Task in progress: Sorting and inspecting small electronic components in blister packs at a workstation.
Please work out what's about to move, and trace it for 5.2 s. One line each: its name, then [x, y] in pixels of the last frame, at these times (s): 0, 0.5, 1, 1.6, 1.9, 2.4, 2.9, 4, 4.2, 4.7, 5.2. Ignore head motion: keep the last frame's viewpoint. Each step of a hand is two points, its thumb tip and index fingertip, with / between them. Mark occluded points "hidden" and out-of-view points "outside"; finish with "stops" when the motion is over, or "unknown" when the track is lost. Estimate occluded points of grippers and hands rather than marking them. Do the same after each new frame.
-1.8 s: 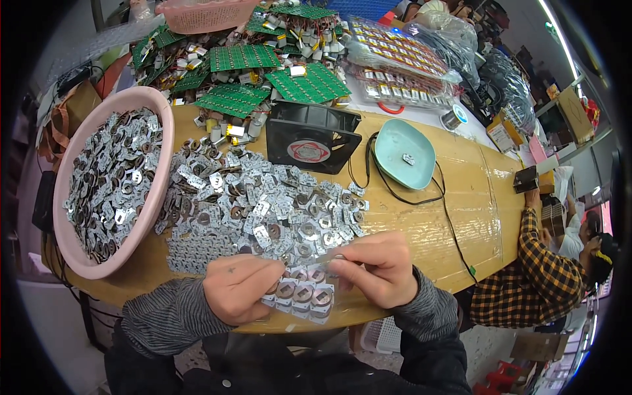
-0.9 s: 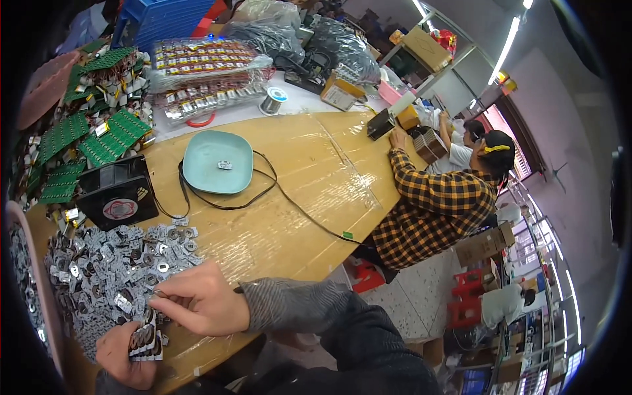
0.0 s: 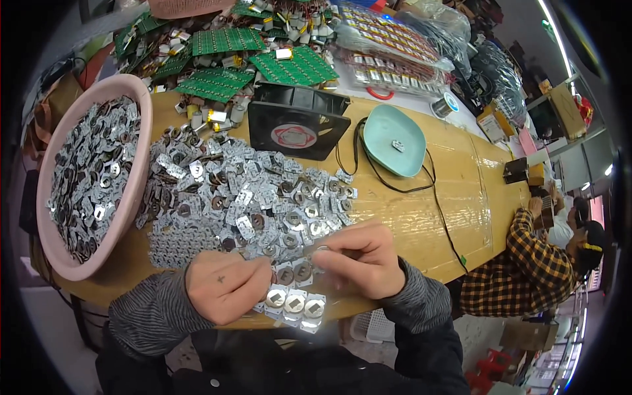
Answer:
stack of white circuit board panels with round metal battery holders: [294, 291] [297, 296] [278, 272] [266, 259] [258, 255] [249, 247] [244, 276] [300, 309] [301, 309] [302, 304] [302, 299]
small silver coin cell battery: [322, 250] [316, 256] [318, 212] hidden hidden hidden [289, 245] [325, 239] [324, 239] [329, 240] [330, 233]
left hand: [256, 282]/[265, 264] [256, 284]/[268, 269] [256, 278]/[263, 253] [270, 274]/[269, 256] [257, 266]/[246, 243] [244, 254]/[238, 243] [243, 271]/[245, 256] [291, 311]/[307, 252] [293, 310]/[309, 253] [292, 307]/[311, 251] [279, 297]/[308, 246]
right hand: [315, 258]/[314, 262] [319, 263]/[314, 256] [321, 221]/[318, 213] [312, 256]/[309, 251] [302, 261]/[307, 257] [293, 255]/[296, 244] [290, 251]/[294, 267] [324, 241]/[308, 239] [325, 241]/[309, 239] [324, 245]/[313, 243] [324, 234]/[315, 237]

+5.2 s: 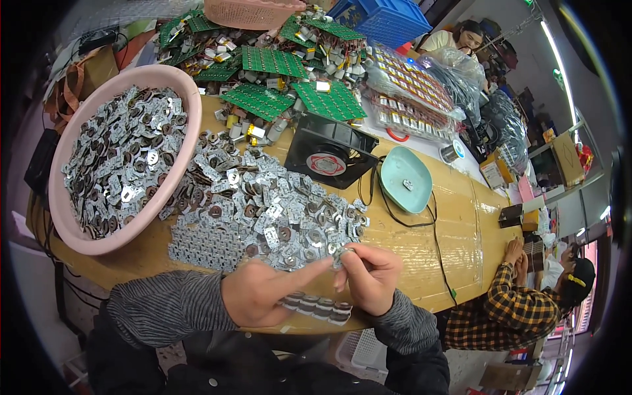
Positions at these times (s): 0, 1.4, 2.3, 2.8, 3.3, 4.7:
stack of white circuit board panels with round metal battery holders: [314, 306] [291, 256] [270, 226] [273, 240] [282, 233] [289, 243]
small silver coin cell battery: [345, 252] hidden hidden [302, 259] [324, 251] [293, 273]
left hand: [291, 303]/[328, 259] [284, 282]/[283, 273] [286, 251]/[284, 225] [283, 262]/[283, 239] [279, 253]/[283, 240] [282, 242]/[292, 240]
right hand: [340, 252]/[331, 254] [325, 240]/[321, 241] [313, 256]/[303, 255] [301, 267]/[295, 269] [315, 261]/[309, 256] [294, 280]/[296, 269]

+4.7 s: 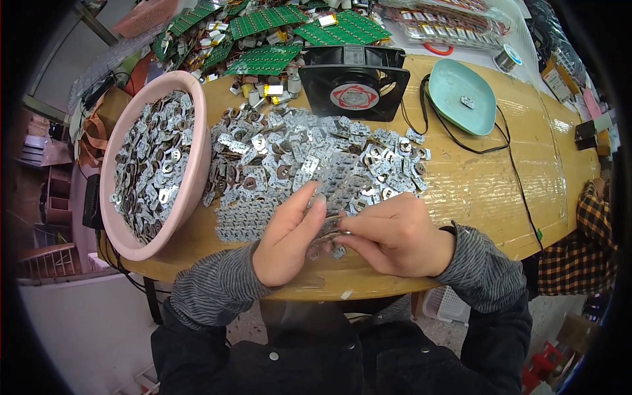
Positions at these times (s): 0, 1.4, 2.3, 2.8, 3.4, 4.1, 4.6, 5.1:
stack of white circuit board panels with round metal battery holders: [333, 197] [334, 217] [349, 262] stops
small silver coin cell battery: [342, 232] [371, 217] [380, 235] [379, 237] [378, 229] [377, 238] [371, 235] [372, 237]
left hand: [323, 199]/[341, 193] [335, 227]/[335, 233] [318, 260]/[330, 224] [315, 256]/[326, 227] [318, 256]/[331, 228] [312, 258]/[327, 234] [314, 248]/[326, 231] [313, 251]/[329, 233]
right hand: [346, 240]/[343, 228] [375, 229]/[373, 215] [378, 243]/[376, 233] [379, 245]/[379, 235] [377, 238]/[377, 231] [376, 246]/[375, 236] [378, 239]/[370, 231] [381, 241]/[373, 234]

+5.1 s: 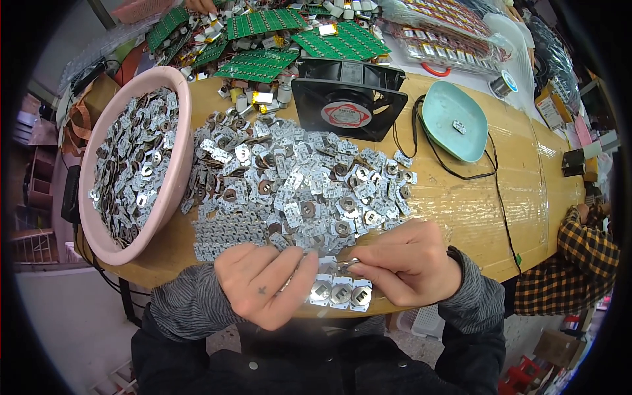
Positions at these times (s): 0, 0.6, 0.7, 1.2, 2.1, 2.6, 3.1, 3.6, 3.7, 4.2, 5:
stack of white circuit board panels with round metal battery holders: [329, 281] [330, 283] [331, 283] [329, 293] [330, 288] [315, 235] [321, 229] [295, 223] [294, 219] [298, 237] [319, 236]
small silver coin cell battery: [353, 261] [353, 257] [354, 257] [352, 273] [356, 259] [372, 196] hidden hidden hidden [353, 223] [347, 226]
left hand: [291, 270]/[308, 254] [292, 272]/[310, 258] [292, 273]/[309, 258] [291, 281]/[306, 262] [292, 274]/[304, 260] [305, 236]/[318, 249] [306, 242]/[319, 247] [293, 233]/[306, 237] [290, 227]/[304, 232] [277, 230]/[290, 244] [301, 236]/[299, 239]
right hand: [361, 265]/[353, 258] [355, 263]/[353, 257] [354, 264]/[354, 257] [356, 277]/[354, 265] [361, 263]/[357, 255] [378, 200]/[377, 200] [380, 196]/[380, 192] outside outside [361, 269]/[353, 241] [355, 235]/[348, 219]

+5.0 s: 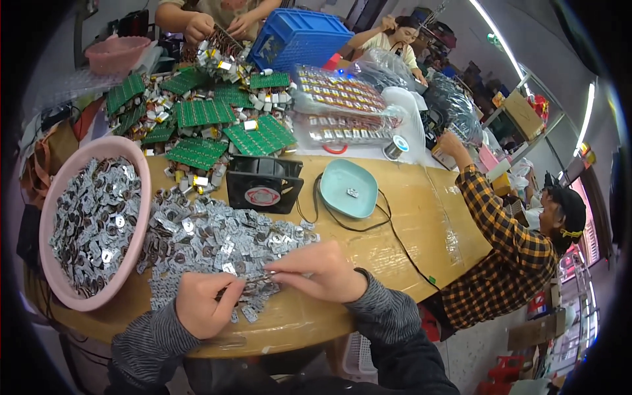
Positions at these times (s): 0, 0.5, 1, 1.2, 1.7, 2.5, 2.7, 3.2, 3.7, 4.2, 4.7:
stack of white circuit board panels with round metal battery holders: [252, 283] [254, 283] [257, 284] [254, 278] [251, 283] [253, 285] [273, 285] [280, 271] [234, 287] [226, 286] hidden
small silver coin cell battery: [271, 274] [277, 267] [284, 260] [287, 257] [276, 268] [275, 267] hidden hidden hidden hidden hidden
left hand: [238, 285]/[237, 289] [241, 282]/[241, 286] [242, 288]/[241, 286] [241, 293]/[235, 283] [244, 295]/[230, 283] [242, 298]/[227, 291] [260, 301]/[243, 292] [261, 296]/[245, 281] [214, 281]/[214, 276] [217, 275]/[213, 265] [212, 261]/[208, 250]
right hand: [277, 280]/[271, 268] [278, 281]/[273, 272] [286, 273]/[279, 265] [290, 260]/[283, 256] [277, 273]/[270, 272] [277, 275]/[271, 272] [289, 274]/[292, 282] [301, 244]/[301, 253] [254, 294]/[258, 285] [239, 295]/[258, 286] [233, 274]/[249, 277]

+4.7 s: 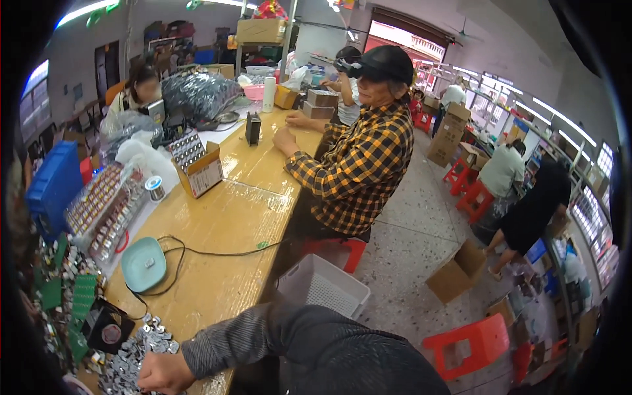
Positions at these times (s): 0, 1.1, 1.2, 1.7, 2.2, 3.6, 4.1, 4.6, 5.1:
stack of white circuit board panels with round metal battery holders: hidden [150, 384] [151, 384] [159, 390] [156, 391] [166, 394] stops
small silver coin cell battery: hidden hidden hidden [157, 376] [154, 375] [150, 365] hidden hidden hidden
left hand: [145, 393]/[142, 389] outside/[147, 392] outside/[145, 390] outside outside outside outside outside/[161, 389] outside/[156, 388]
right hand: [151, 391]/[157, 383] [148, 374]/[155, 375] [151, 376]/[157, 376] [159, 379]/[160, 380] [156, 380]/[159, 379] [154, 370]/[158, 372] [167, 385]/[151, 384] [174, 386]/[155, 385] [172, 380]/[153, 381]

